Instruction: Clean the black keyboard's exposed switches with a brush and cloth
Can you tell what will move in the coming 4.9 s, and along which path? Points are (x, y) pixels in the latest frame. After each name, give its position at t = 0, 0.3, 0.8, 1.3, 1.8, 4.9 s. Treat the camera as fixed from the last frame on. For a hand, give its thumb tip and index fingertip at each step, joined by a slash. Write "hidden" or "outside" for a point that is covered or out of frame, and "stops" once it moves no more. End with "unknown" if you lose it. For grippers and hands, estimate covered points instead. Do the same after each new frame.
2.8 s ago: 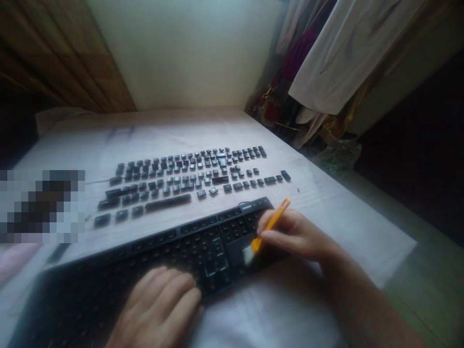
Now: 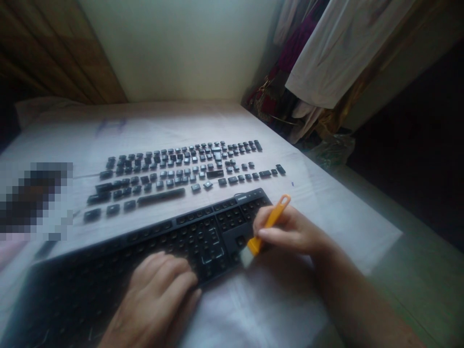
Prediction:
small orange-handled brush: (267, 229) (266, 229) (261, 235) (253, 208) (225, 205) (228, 219)
left hand: (190, 289)/(196, 280) (191, 288)/(197, 282) (190, 287)/(196, 284) (193, 282)/(198, 281) (98, 251)/(105, 239) unknown
right hand: (257, 232)/(261, 236) (255, 232)/(260, 236) (250, 238)/(254, 240) (245, 215)/(236, 213) (218, 208)/(215, 211) (218, 220)/(221, 229)

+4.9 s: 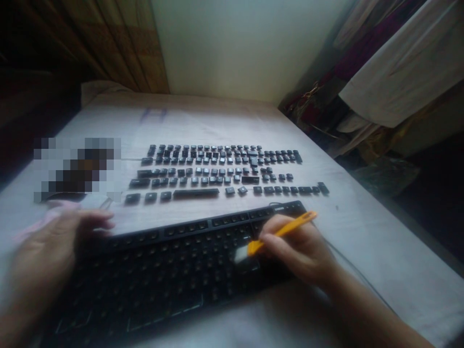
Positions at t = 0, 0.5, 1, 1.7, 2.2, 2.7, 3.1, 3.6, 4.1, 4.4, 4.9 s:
small orange-handled brush: (276, 236) (279, 246) (264, 269) (259, 262) (251, 265) (245, 281) (258, 256) (241, 291) (248, 294) (246, 277) outside
right hand: (263, 235)/(266, 246) (268, 243)/(273, 252) (245, 280)/(247, 285) (243, 266)/(247, 280) (239, 261)/(244, 279) (228, 275)/(238, 298) (243, 254)/(240, 262) (233, 293)/(224, 305) (237, 288)/(226, 302) (236, 278)/(223, 288) outside

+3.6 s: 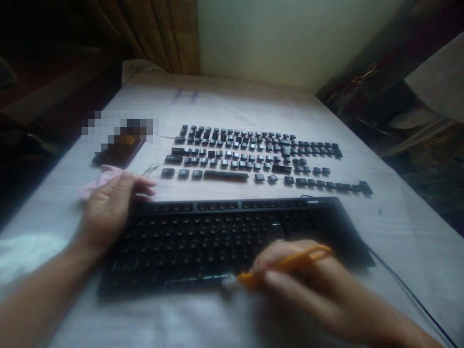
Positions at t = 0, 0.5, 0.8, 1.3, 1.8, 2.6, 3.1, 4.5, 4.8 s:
small orange-handled brush: (277, 268) (287, 271) (288, 255) (202, 309) (284, 262) (347, 224) (312, 235) (321, 234) (306, 243)
right hand: (268, 269)/(258, 277) (272, 265)/(263, 274) (273, 255)/(264, 260) (195, 306)/(183, 319) (277, 260)/(268, 269) (312, 222)/(306, 217) (297, 231)/(293, 239) (299, 233)/(299, 240) (287, 243)/(289, 254)

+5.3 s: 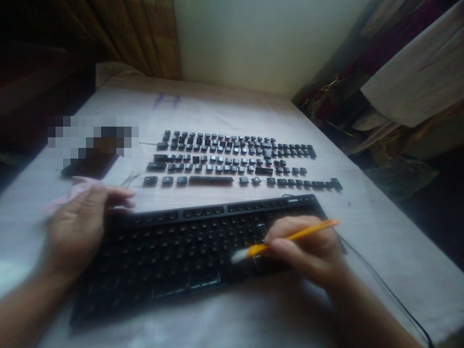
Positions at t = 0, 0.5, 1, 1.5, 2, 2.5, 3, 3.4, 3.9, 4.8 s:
small orange-handled brush: (284, 240) (275, 252) (285, 233) (284, 234) (284, 235) (280, 238) (270, 249) (276, 247) (280, 249) (294, 226)
black keyboard without keycaps: (215, 249) (218, 249) (231, 248) stops
left hand: (105, 187)/(128, 197) (113, 184)/(133, 193) (132, 180)/(149, 192) (132, 182)/(150, 194) stops
right hand: (264, 242)/(267, 256) (262, 248)/(268, 267) (271, 225)/(275, 244) (268, 231)/(273, 247) (266, 232)/(272, 249) (266, 233)/(268, 246) (254, 246)/(257, 263) (260, 244)/(263, 263) (259, 247)/(264, 267) (282, 216)/(278, 231)

